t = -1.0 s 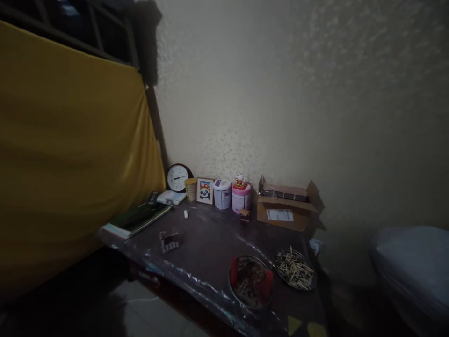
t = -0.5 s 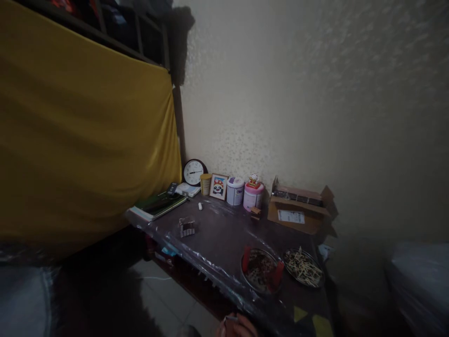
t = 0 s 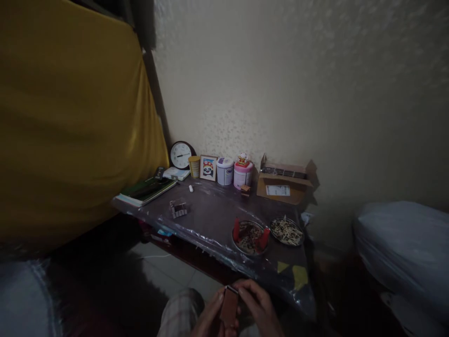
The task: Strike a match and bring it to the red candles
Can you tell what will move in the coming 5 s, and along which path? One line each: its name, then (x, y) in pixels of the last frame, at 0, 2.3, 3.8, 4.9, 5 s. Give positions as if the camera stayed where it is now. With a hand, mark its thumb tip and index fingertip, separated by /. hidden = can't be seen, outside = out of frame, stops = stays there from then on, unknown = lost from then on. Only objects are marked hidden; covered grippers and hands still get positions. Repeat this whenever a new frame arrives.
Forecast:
small brown matchbox: (229, 306) (231, 325) (228, 290) (228, 285) (228, 286)
left hand: (223, 290)/(231, 290) (228, 307)/(236, 295) (222, 286)/(224, 274) stops
right hand: (239, 288)/(236, 294) (244, 308)/(238, 311) (240, 304)/(233, 306) (255, 288)/(245, 286) (254, 292)/(242, 290)

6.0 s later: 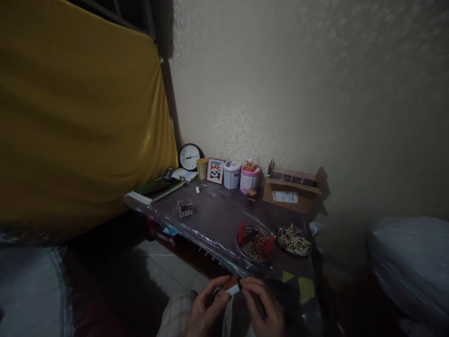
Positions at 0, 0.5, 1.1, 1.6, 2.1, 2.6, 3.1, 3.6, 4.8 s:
small brown matchbox: (231, 286) (230, 288) (230, 287) (231, 283) (231, 284) (226, 286) (220, 291) stops
wooden matchstick: (240, 284) (239, 284) (239, 284) (244, 281) (249, 283) (265, 266) (277, 262) (278, 260) (275, 252)
left hand: (227, 294)/(229, 280) (227, 297)/(230, 279) (226, 293)/(227, 280) (228, 289)/(227, 281) (227, 288)/(226, 281) (220, 290)/(222, 283) (214, 294)/(215, 289) (215, 293)/(217, 289) (218, 295)/(220, 291)
right hand: (248, 292)/(243, 289) (246, 293)/(242, 288) (247, 294)/(243, 291) (252, 290)/(247, 290) (254, 294)/(251, 289) (271, 271)/(269, 273) (285, 267)/(283, 267) (286, 264)/(283, 264) (282, 260)/(281, 259)

